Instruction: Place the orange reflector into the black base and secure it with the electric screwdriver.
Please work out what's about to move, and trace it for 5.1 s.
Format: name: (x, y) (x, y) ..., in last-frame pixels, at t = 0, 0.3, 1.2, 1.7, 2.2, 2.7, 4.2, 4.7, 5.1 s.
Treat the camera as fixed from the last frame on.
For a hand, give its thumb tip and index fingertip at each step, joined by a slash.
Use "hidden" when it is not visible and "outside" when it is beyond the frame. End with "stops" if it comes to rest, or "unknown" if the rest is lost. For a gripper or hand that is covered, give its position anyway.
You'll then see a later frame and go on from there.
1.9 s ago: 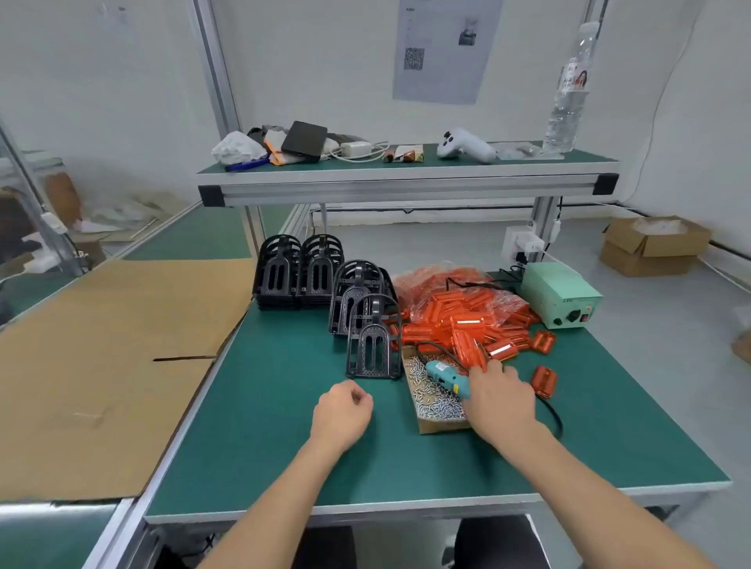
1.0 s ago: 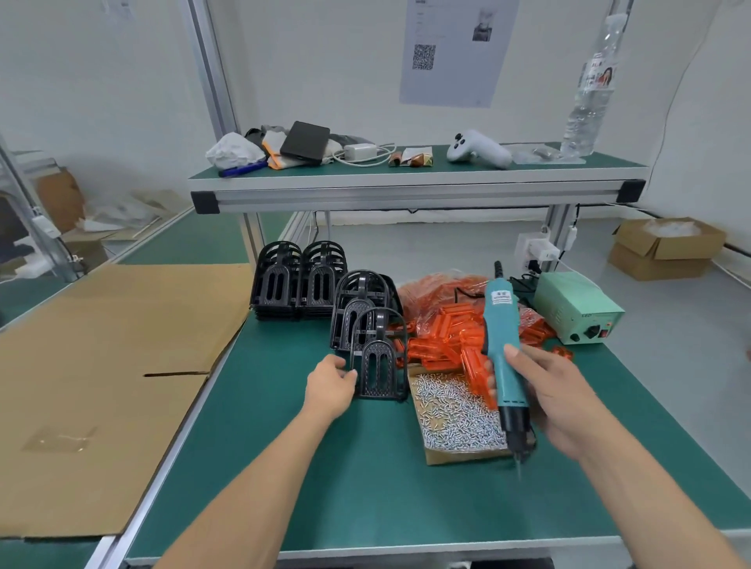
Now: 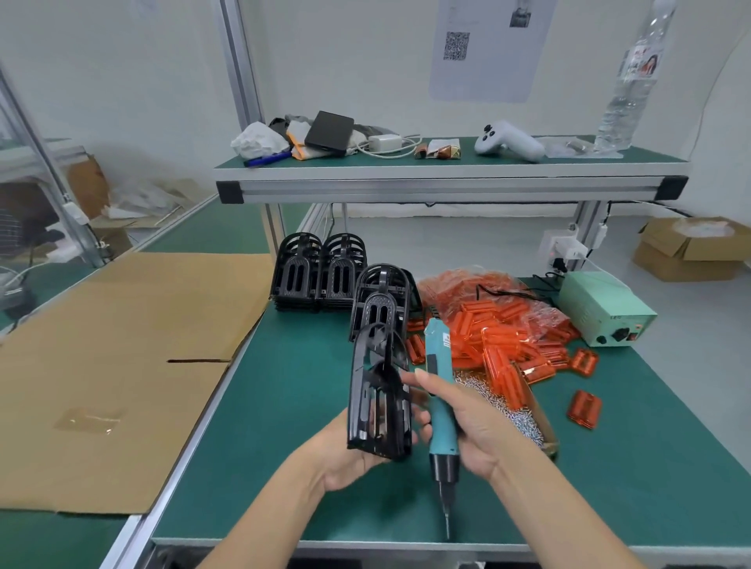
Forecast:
teal electric screwdriver: (441, 405) (448, 394) (576, 391) (633, 441) (614, 455) (609, 447) (551, 405) (543, 403) (543, 408)
black plastic base: (380, 393) (385, 395) (395, 420) stops
orange reflector: hidden hidden (499, 365) (499, 365) (455, 361) (411, 357) (395, 440) (394, 434) (391, 433)
left hand: (408, 397)/(424, 402) (340, 353)/(373, 381) (369, 407)/(356, 415) (450, 370)/(445, 353) (506, 406)/(502, 365) (408, 358)/(414, 354) (403, 467)/(392, 443) (399, 456)/(399, 432) (395, 452)/(399, 435)
right hand: (408, 382)/(397, 385) (414, 370)/(413, 375) (581, 350)/(559, 352) (654, 410)/(625, 397) (633, 419)/(602, 410) (627, 409)/(598, 404) (569, 368)/(543, 366) (532, 362)/(532, 364) (531, 369)/(532, 371)

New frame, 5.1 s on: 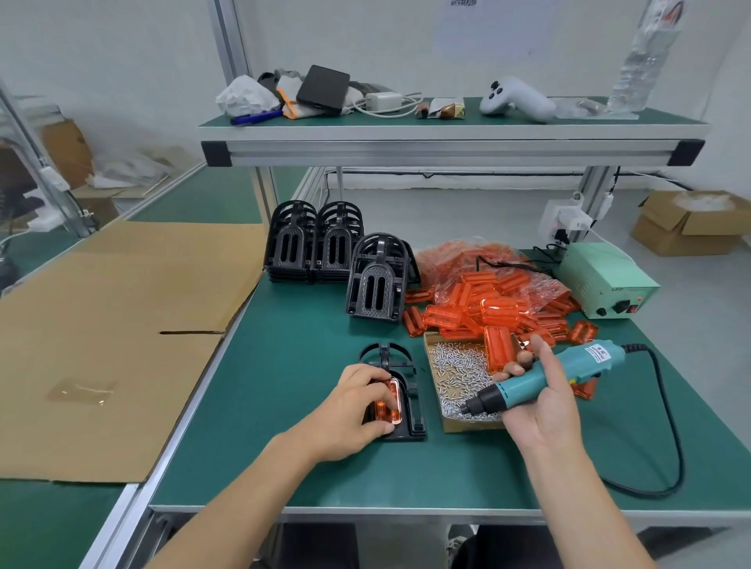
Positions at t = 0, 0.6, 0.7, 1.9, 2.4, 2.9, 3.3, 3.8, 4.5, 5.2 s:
teal electric screwdriver: (542, 379) (540, 383) (540, 384) (568, 388) (578, 386) (570, 363) (531, 340) (527, 339) stops
left hand: (392, 422)/(396, 406) (390, 412)/(392, 385) (390, 417)/(393, 394) (399, 417)/(399, 400) (456, 395)/(458, 399) (453, 368)/(455, 382) (422, 369)/(427, 379) (410, 363)/(419, 392) (415, 374)/(406, 374) (415, 380)/(418, 384)
right hand: (532, 340)/(532, 343) (530, 346)/(527, 346) (530, 347)/(527, 346) (582, 351)/(559, 349) (592, 347)/(568, 347) (581, 325)/(561, 326) (537, 303)/(519, 305) (532, 301)/(513, 303) stops

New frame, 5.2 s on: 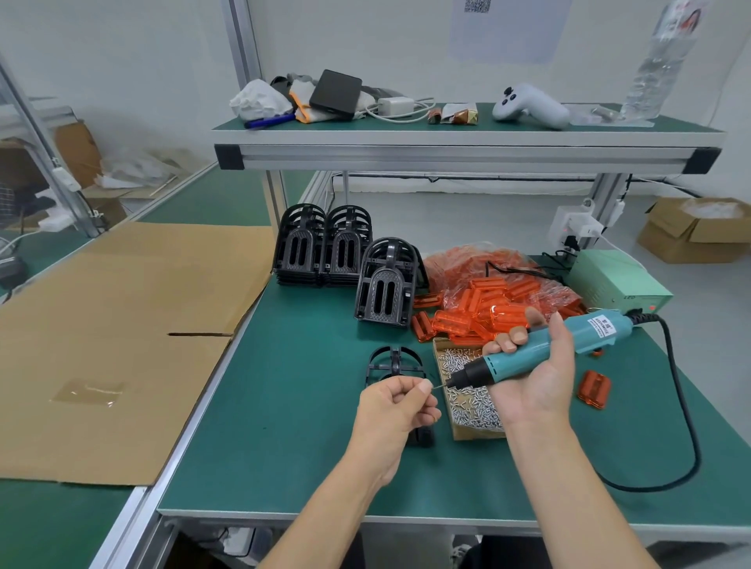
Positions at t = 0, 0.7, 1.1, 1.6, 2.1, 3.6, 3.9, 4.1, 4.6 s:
teal electric screwdriver: (539, 350) (502, 320) (442, 300) (426, 307) (417, 308) stops
small silver screw: (434, 388) (416, 391) hidden hidden hidden hidden hidden hidden hidden
left hand: (426, 387)/(428, 390) (406, 399)/(418, 393) (393, 380)/(393, 376) (401, 388)/(396, 390) (398, 390)/(394, 389) stops
right hand: (546, 312)/(526, 313) (483, 290)/(469, 297) (413, 285)/(415, 289) (398, 302)/(402, 308) (390, 302)/(395, 310) (407, 286)/(391, 308) (427, 283)/(390, 299) (418, 284)/(393, 298) (384, 305)/(391, 318)

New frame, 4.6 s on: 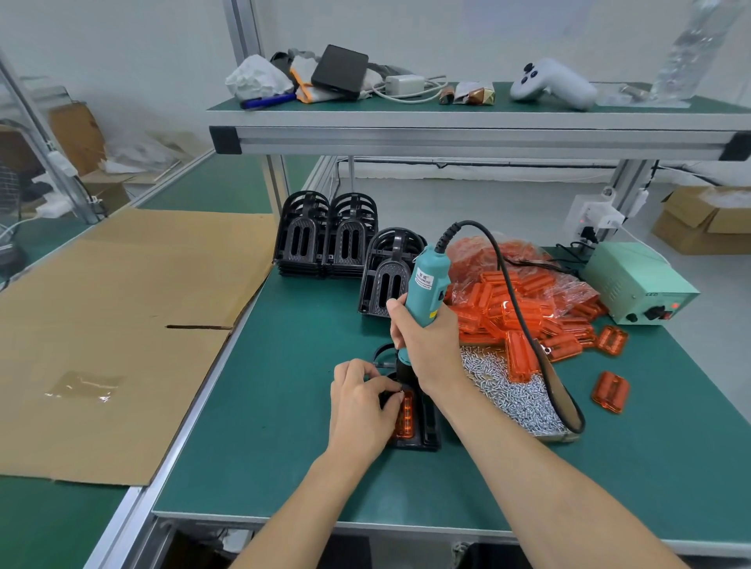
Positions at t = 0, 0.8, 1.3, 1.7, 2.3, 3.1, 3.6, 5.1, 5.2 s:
teal electric screwdriver: (421, 307) (417, 303) (642, 352) (636, 372) (622, 365) (590, 341) (572, 342) (457, 340) (455, 339)
left hand: (400, 394)/(396, 385) (400, 394)/(399, 387) (403, 393)/(403, 387) (480, 391)/(475, 387) (464, 401)/(469, 391) (454, 379)/(460, 390) (445, 377)/(452, 391) (412, 423)/(410, 421) (412, 424)/(411, 424)
right hand: (389, 302)/(397, 316) (383, 298)/(390, 311) (629, 307)/(621, 322) (632, 331)/(624, 346) (609, 326)/(603, 339) (588, 299)/(581, 315) (572, 301)/(564, 317) (420, 322)/(428, 339) (420, 325)/(427, 343)

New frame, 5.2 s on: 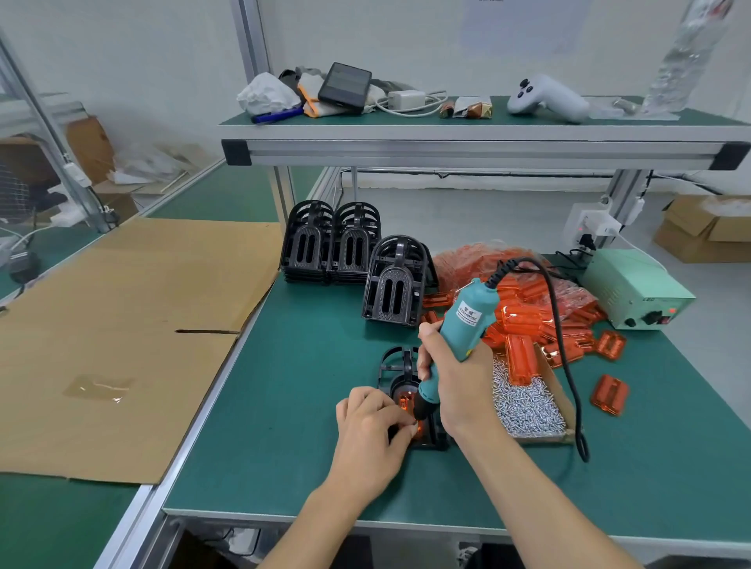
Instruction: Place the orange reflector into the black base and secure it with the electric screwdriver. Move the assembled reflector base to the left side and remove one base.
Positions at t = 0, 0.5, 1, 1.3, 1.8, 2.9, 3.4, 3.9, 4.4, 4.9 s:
teal electric screwdriver: (455, 340) (438, 340) (431, 342) (425, 344) (527, 330) (579, 406) stops
black plastic base: (402, 387) (402, 387) (402, 387) (402, 387) (402, 387) (356, 371) (348, 378) (340, 365) (262, 330) (275, 316)
orange reflector: (410, 413) (410, 413) (410, 413) (410, 413) (410, 413) (350, 383) (351, 390) (346, 379) (277, 336) (278, 334)
left hand: (415, 425)/(413, 425) (416, 429)/(413, 426) (414, 434)/(409, 428) (413, 434)/(406, 429) (427, 434)/(413, 426) (307, 382)/(325, 387) (315, 393)/(307, 413) (306, 381)/(304, 384) (265, 359)/(262, 357) (302, 301)/(293, 308)
right hand: (422, 327)/(428, 344) (402, 331)/(408, 349) (393, 340)/(400, 354) (388, 348)/(399, 363) (490, 308)/(494, 317) (585, 368)/(576, 378) (579, 365)/(569, 376) stops

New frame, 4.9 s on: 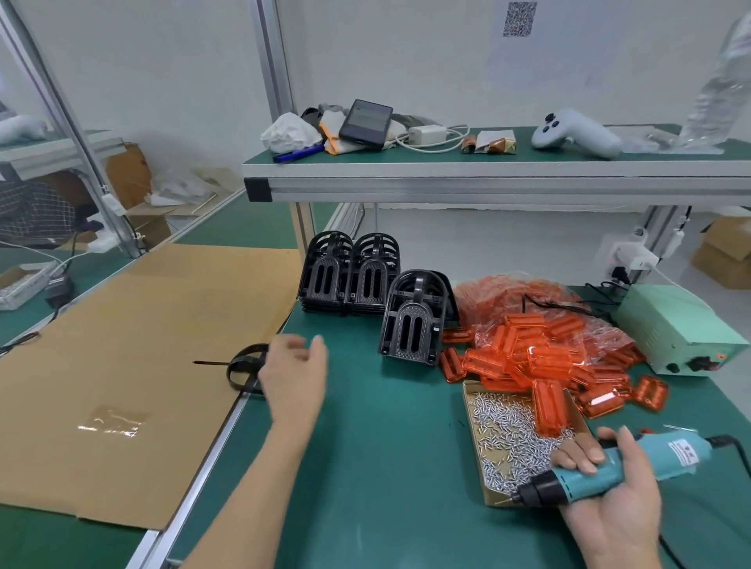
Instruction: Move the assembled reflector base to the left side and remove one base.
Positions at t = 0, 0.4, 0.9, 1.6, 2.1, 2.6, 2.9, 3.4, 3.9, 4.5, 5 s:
black plastic base: (413, 319) (413, 319) (417, 342) (391, 443) (404, 463) (414, 471) (424, 471) stops
orange reflector: (549, 407) (549, 407) (549, 407) (549, 407) (549, 407) (549, 407) (549, 407) (560, 394) (522, 390) (407, 454) (418, 469)
left hand: (316, 340)/(307, 346) (392, 304)/(381, 304) (382, 341)/(385, 351) (423, 466)/(433, 460) (444, 544)/(447, 529) (432, 529)/(451, 564) (517, 413)/(511, 414) (571, 409)/(539, 379) (538, 390)/(523, 362) (402, 457)/(398, 457) (421, 470)/(410, 468)

